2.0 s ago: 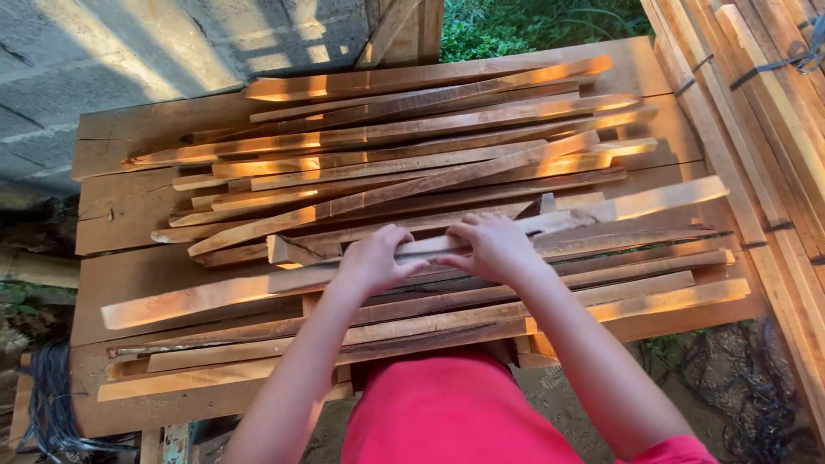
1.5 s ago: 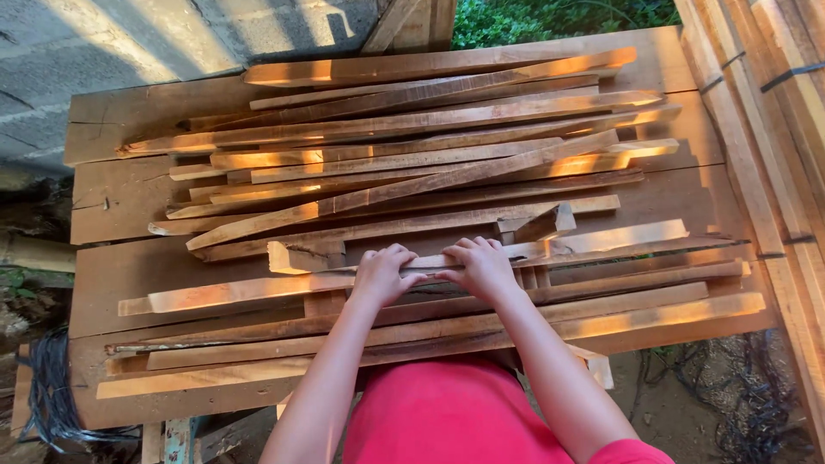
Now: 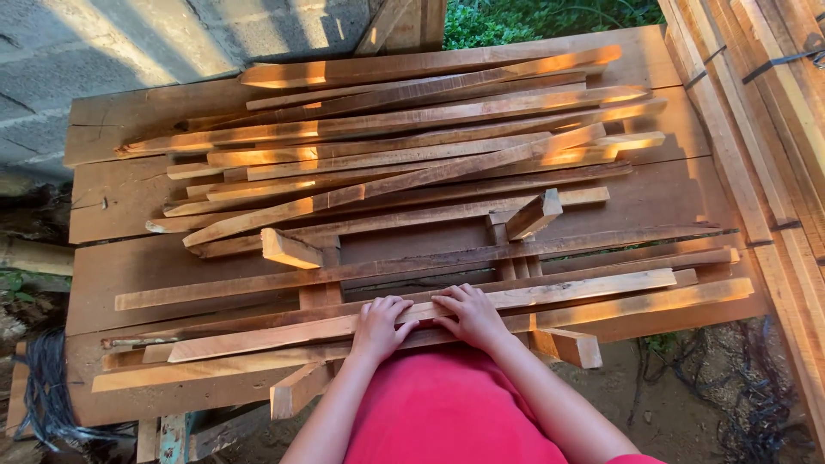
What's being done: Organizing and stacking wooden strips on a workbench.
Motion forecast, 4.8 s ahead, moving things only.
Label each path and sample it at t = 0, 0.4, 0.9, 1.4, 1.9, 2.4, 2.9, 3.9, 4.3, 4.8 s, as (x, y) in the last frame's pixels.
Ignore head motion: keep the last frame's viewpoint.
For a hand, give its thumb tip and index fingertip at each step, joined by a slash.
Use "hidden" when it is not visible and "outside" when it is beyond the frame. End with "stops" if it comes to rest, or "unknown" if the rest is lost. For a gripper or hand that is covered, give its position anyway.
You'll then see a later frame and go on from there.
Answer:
long dark brown wooden strip: (419, 263) (419, 263) (419, 263) (419, 263) (419, 263) (419, 263) (419, 263) (426, 256) (416, 265) (418, 292)
left hand: (413, 324)/(411, 304) (410, 328)/(408, 306) (415, 326)/(412, 310) (411, 335)/(409, 312) (413, 333)/(409, 311) (424, 346)/(411, 307) (417, 342)/(409, 300) (417, 348)/(407, 305) (399, 286)/(383, 256) (400, 308)/(387, 291)
right hand: (436, 321)/(436, 301) (438, 323)/(439, 302) (431, 326)/(439, 307) (426, 332)/(428, 309) (426, 327)/(429, 307) (425, 326)/(429, 305) (417, 288)/(434, 282) (428, 269)/(426, 247) (427, 275)/(426, 256) (423, 300)/(423, 286)

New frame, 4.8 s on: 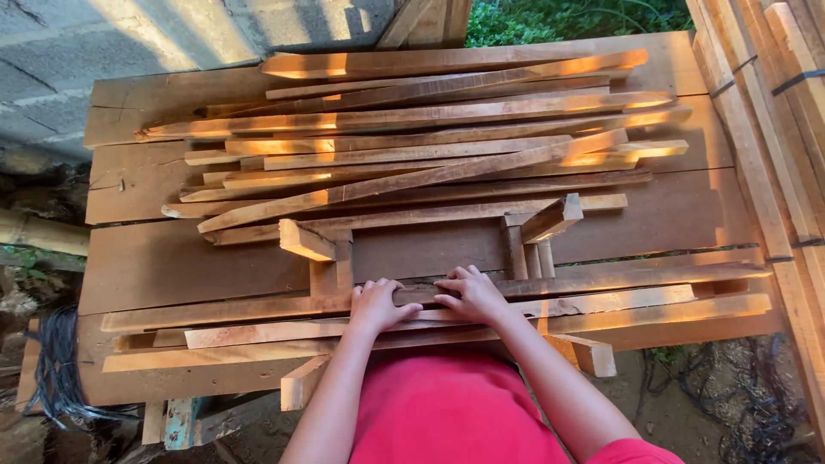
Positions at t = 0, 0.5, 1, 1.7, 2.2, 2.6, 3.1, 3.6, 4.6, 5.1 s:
left hand: (415, 307)/(402, 290) (425, 352)/(399, 291) (420, 349)/(405, 290) (426, 343)/(409, 284) (425, 342)/(407, 286) (427, 347)/(433, 313) (441, 343)/(435, 299) (426, 278)/(419, 290) (430, 295)/(420, 282) (422, 300)/(418, 290)
right hand: (438, 300)/(438, 286) (434, 285)/(440, 281) (427, 276)/(456, 282) (434, 268)/(454, 280) (432, 310)/(441, 281) (424, 274)/(453, 289) (426, 274)/(452, 290) (432, 273)/(453, 283) (461, 293)/(467, 280) (453, 297)/(460, 284)

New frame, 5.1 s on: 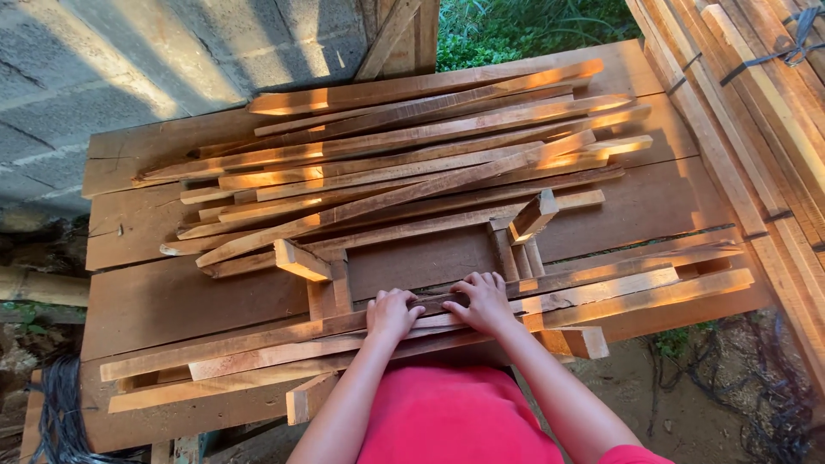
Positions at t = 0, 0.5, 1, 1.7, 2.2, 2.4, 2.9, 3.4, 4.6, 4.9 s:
pale cracked wooden strip: (436, 322) (436, 322) (434, 322) (409, 327) stops
long dark brown wooden strip: (425, 307) (403, 311) (390, 312) stops
long golden wooden strip: (434, 343) (434, 343) (434, 343) (434, 343) (434, 343) (434, 343) (427, 345) (409, 340) (389, 345) (385, 344)
left hand: (419, 310)/(415, 302) (392, 313)/(379, 311) (418, 338)/(411, 318) (406, 359)/(398, 335) (398, 360)/(401, 344) (401, 358)/(401, 345) (400, 356)/(402, 348) (395, 356)/(389, 334) (406, 359)/(384, 316) (411, 357)/(397, 300)
right hand: (448, 305)/(454, 292) (413, 312)/(419, 301) (450, 331)/(451, 308) (455, 348)/(463, 322) (474, 343)/(470, 328) (469, 342)/(466, 327) (469, 345)/(467, 333) (449, 339)/(446, 326) (459, 340)/(460, 332) (462, 344)/(462, 304)

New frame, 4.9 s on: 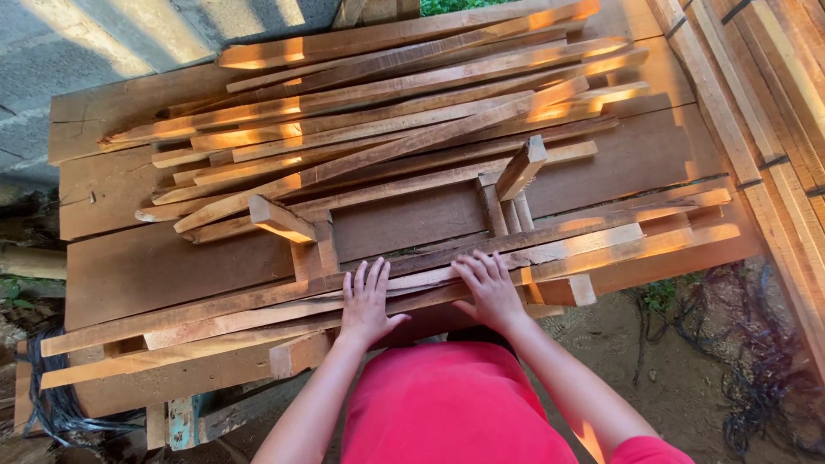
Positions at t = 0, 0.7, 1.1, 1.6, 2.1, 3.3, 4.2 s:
pale cracked wooden strip: (398, 284) (393, 285) (383, 283) (360, 289) (359, 293) (354, 293) (348, 290)
long dark brown wooden strip: (376, 272) (372, 272) (360, 269) (340, 274) (340, 279) (334, 270) (368, 258)
long golden wooden strip: (376, 308) (373, 310) (361, 306) (340, 312) (340, 318) (337, 307) (371, 295)
left hand: (404, 320)/(387, 263) (407, 318)/(388, 258) (396, 315)/(384, 257) (381, 320)/(374, 256) (382, 318)/(378, 256) (402, 312)/(401, 249) (506, 277)/(497, 223)
right hand: (455, 304)/(453, 264) (450, 309)/(443, 245) (445, 306)/(439, 245) (428, 314)/(411, 246) (437, 310)/(414, 249) (443, 303)/(424, 243) (518, 207)/(510, 171)

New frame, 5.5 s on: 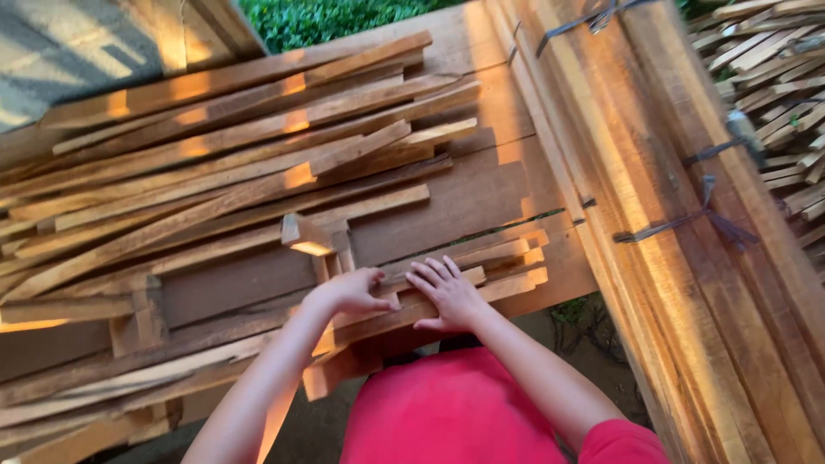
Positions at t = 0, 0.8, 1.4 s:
long dark brown wooden strip: (181, 345) (240, 308) (235, 314)
long golden wooden strip: (187, 384) (248, 343) (243, 351)
left hand: (392, 309)/(380, 280) (475, 275)/(457, 252) (476, 280)/(460, 248)
right hand: (417, 327)/(409, 275) (521, 234)/(514, 237) (511, 239)/(505, 250)

